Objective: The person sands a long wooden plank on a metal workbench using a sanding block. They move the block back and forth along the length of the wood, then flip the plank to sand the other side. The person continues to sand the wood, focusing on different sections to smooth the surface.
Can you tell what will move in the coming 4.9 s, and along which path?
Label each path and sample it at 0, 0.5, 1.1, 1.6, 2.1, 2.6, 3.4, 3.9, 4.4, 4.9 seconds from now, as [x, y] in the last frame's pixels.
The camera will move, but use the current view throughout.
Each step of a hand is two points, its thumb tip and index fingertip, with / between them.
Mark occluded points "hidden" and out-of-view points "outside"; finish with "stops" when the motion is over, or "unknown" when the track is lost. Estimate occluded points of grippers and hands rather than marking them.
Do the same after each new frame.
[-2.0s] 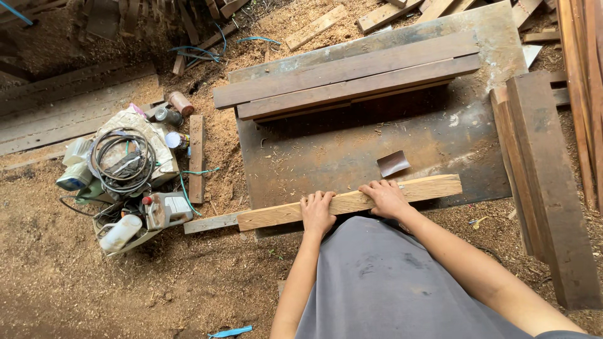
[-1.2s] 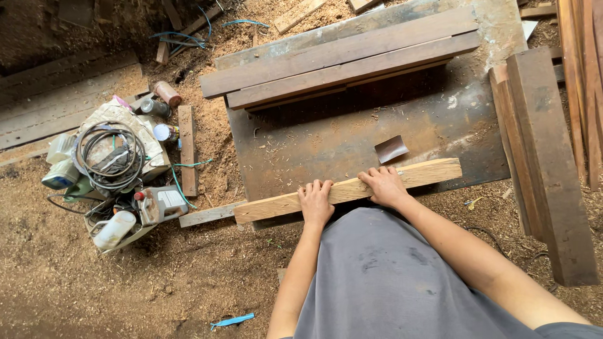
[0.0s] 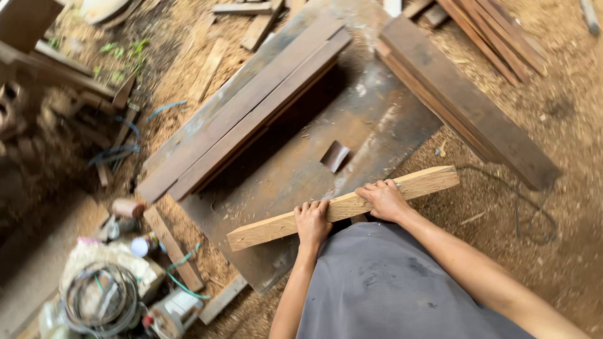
wide light-brown wooden board: [344, 206] [414, 172] [452, 143] [444, 137] [445, 139] [453, 125] [350, 119] stops
long narrow reddish-brown plank: [262, 113] [262, 113] [262, 113] [262, 113] [262, 113] [262, 113] [271, 110] [277, 119] [283, 155] [301, 175]
left hand: [323, 215]/[328, 202] [371, 173]/[385, 165] [397, 156]/[416, 136] [409, 164]/[429, 133] [420, 159]/[446, 135] [435, 147]/[448, 126] [279, 145]/[254, 131] [263, 151]/[255, 132] [280, 192]/[265, 180] [303, 220]/[285, 213]
right hand: [374, 210]/[358, 191] [400, 206]/[411, 181] [423, 186]/[431, 166] [430, 182]/[436, 166] [437, 180]/[449, 172] [459, 162]/[460, 150] [299, 118]/[284, 99] [306, 115]/[292, 106] [310, 144]/[292, 141] [315, 172]/[299, 170]

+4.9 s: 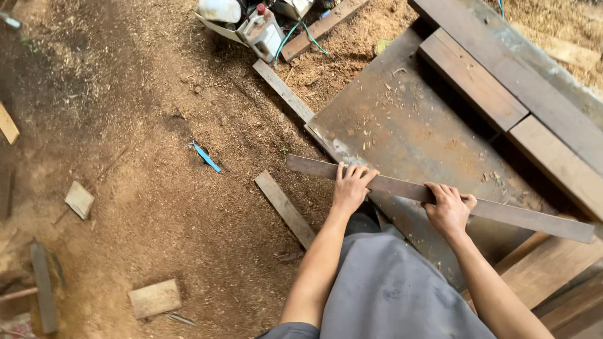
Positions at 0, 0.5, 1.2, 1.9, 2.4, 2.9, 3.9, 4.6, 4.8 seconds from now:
long narrow reddish-brown plank: [429, 195] [419, 246] [395, 242] [461, 308] [476, 314] [463, 309] [453, 313] [449, 308] [452, 306]
small curled piece of sandpaper: [449, 241] [449, 241] [449, 241] [449, 241] [446, 244] [425, 247] [378, 223] [378, 223] [383, 227]
left hand: [369, 190]/[376, 172] [354, 215]/[368, 198] [351, 209]/[374, 203] [374, 243]/[399, 235] [377, 250]/[402, 229] [366, 233]/[386, 219] [351, 216]/[373, 209] [357, 217]/[377, 209] [358, 215]/[378, 202]
right hand: [425, 203]/[427, 185] [391, 251]/[404, 232] [376, 244]/[386, 231] [432, 261]/[437, 270] [436, 255]/[452, 236] [413, 255]/[414, 242] [371, 231]/[376, 218] [366, 233]/[386, 214] [367, 235]/[388, 216]

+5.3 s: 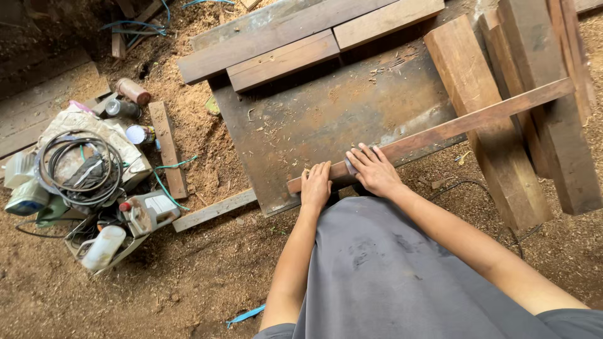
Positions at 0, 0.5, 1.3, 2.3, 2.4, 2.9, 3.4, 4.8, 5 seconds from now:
small curled piece of sandpaper: [352, 167] [350, 164] [406, 135] [382, 142] [366, 149] [343, 159] [368, 151] [412, 135] [422, 134]
left hand: [330, 182]/[328, 161] [331, 182]/[328, 162] [331, 182]/[331, 162] [320, 186]/[309, 167] [320, 187]/[308, 168] [311, 185]/[296, 165] [324, 191]/[302, 161] [410, 158]/[401, 121] [405, 152]/[403, 126]
right hand: [356, 175]/[348, 153] [351, 171]/[347, 152] [399, 138]/[406, 120] [374, 148]/[376, 135] [362, 155]/[364, 146] [342, 168]/[340, 152] [364, 160]/[362, 149] [417, 135]/[405, 126] [438, 140]/[423, 120]

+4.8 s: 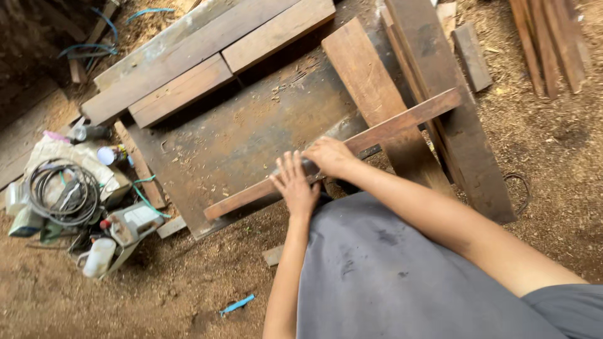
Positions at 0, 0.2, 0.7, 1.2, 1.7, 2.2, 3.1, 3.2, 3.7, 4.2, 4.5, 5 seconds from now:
long narrow reddish-brown plank: [337, 153] [337, 154] [338, 157] [323, 164] [330, 159] [342, 155] stops
small curled piece of sandpaper: [312, 164] [319, 163] [332, 159] [333, 157] [337, 154] [343, 154] [351, 149] [352, 151] [345, 154] [352, 150] [351, 151] [343, 151]
left hand: [316, 185]/[294, 152] [311, 179]/[302, 155] [313, 181]/[307, 158] [319, 177]/[315, 154] [331, 170]/[326, 149] [335, 170]/[329, 149] [335, 171]/[329, 152] [333, 170]/[329, 151] [325, 179]/[315, 152] [329, 165]/[325, 151] [326, 168]/[321, 154] [327, 172]/[313, 151]
right hand: [317, 163]/[305, 154] [337, 166]/[319, 148] [343, 168]/[325, 145] [342, 169]/[323, 144] [348, 165]/[330, 138] [356, 165]/[333, 143] [358, 164]/[342, 135] [359, 165]/[344, 135] [358, 164]/[336, 138] [360, 163]/[343, 136] [361, 162]/[343, 135] [351, 163]/[336, 136]

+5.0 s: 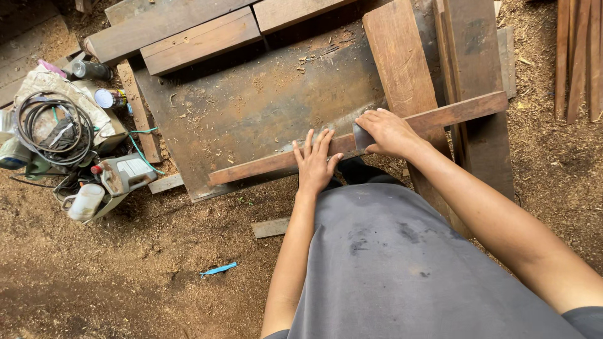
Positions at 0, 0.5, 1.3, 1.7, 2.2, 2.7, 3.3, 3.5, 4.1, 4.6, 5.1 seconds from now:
long narrow reddish-brown plank: [358, 139] [359, 140] [357, 141] [359, 141] [378, 134] [351, 148] [346, 146] [348, 149] [349, 144] [341, 151] [333, 155]
small curled piece of sandpaper: [364, 137] [356, 139] [350, 141] [348, 143] [335, 144] [345, 140] [320, 144] [285, 153] [325, 141] [257, 161] [256, 166]
left hand: [342, 155]/[331, 131] [342, 155]/[332, 132] [342, 156]/[330, 130] [342, 156]/[331, 130] [324, 171]/[303, 141] [285, 182]/[269, 152] [279, 190]/[269, 156] [280, 192]/[269, 155] [279, 189]/[269, 153] [244, 193]/[223, 171] [233, 197]/[220, 173]
right hand: [369, 151]/[359, 120] [359, 156]/[353, 126] [353, 158]/[347, 126] [351, 160]/[345, 129] [341, 158]/[333, 130] [343, 144]/[338, 130] [317, 144]/[318, 144] [282, 163]/[279, 154] [303, 146]/[303, 138] [253, 171]/[251, 164] [257, 177]/[253, 163]

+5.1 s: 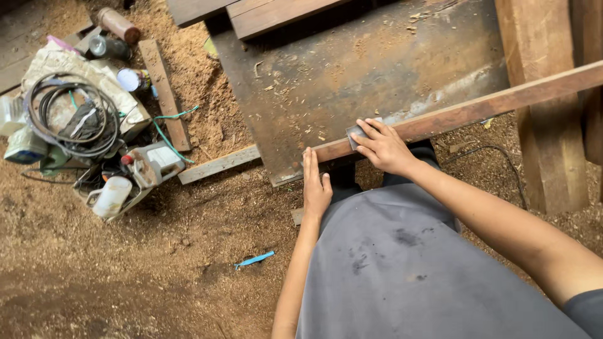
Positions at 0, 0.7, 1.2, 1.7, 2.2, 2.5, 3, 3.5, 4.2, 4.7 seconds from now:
long narrow reddish-brown plank: [462, 114] [455, 122] [474, 111] [478, 98] [460, 90] [485, 97] [493, 98] [497, 100] [486, 102] [496, 101]
small curled piece of sandpaper: [358, 137] [324, 149] [349, 144] [368, 134] [411, 110] [477, 104] [530, 88] [530, 90] [529, 89] [571, 80]
left hand: [326, 175]/[313, 149] [322, 166]/[310, 149] [344, 162]/[332, 130] [357, 152]/[355, 116] [391, 128]/[395, 93] [435, 128]/[437, 90] [484, 117]/[489, 82] [485, 116]/[499, 85] [477, 119]/[486, 89] [486, 116]/[496, 87]
right hand: [359, 149]/[353, 134] [330, 160]/[319, 135] [356, 157]/[347, 132] [378, 144]/[372, 115] [414, 125]/[411, 94] [475, 124]/[478, 91] [525, 108]/[528, 75] [530, 107]/[532, 71] [526, 109]/[528, 71] [568, 99]/[572, 61]

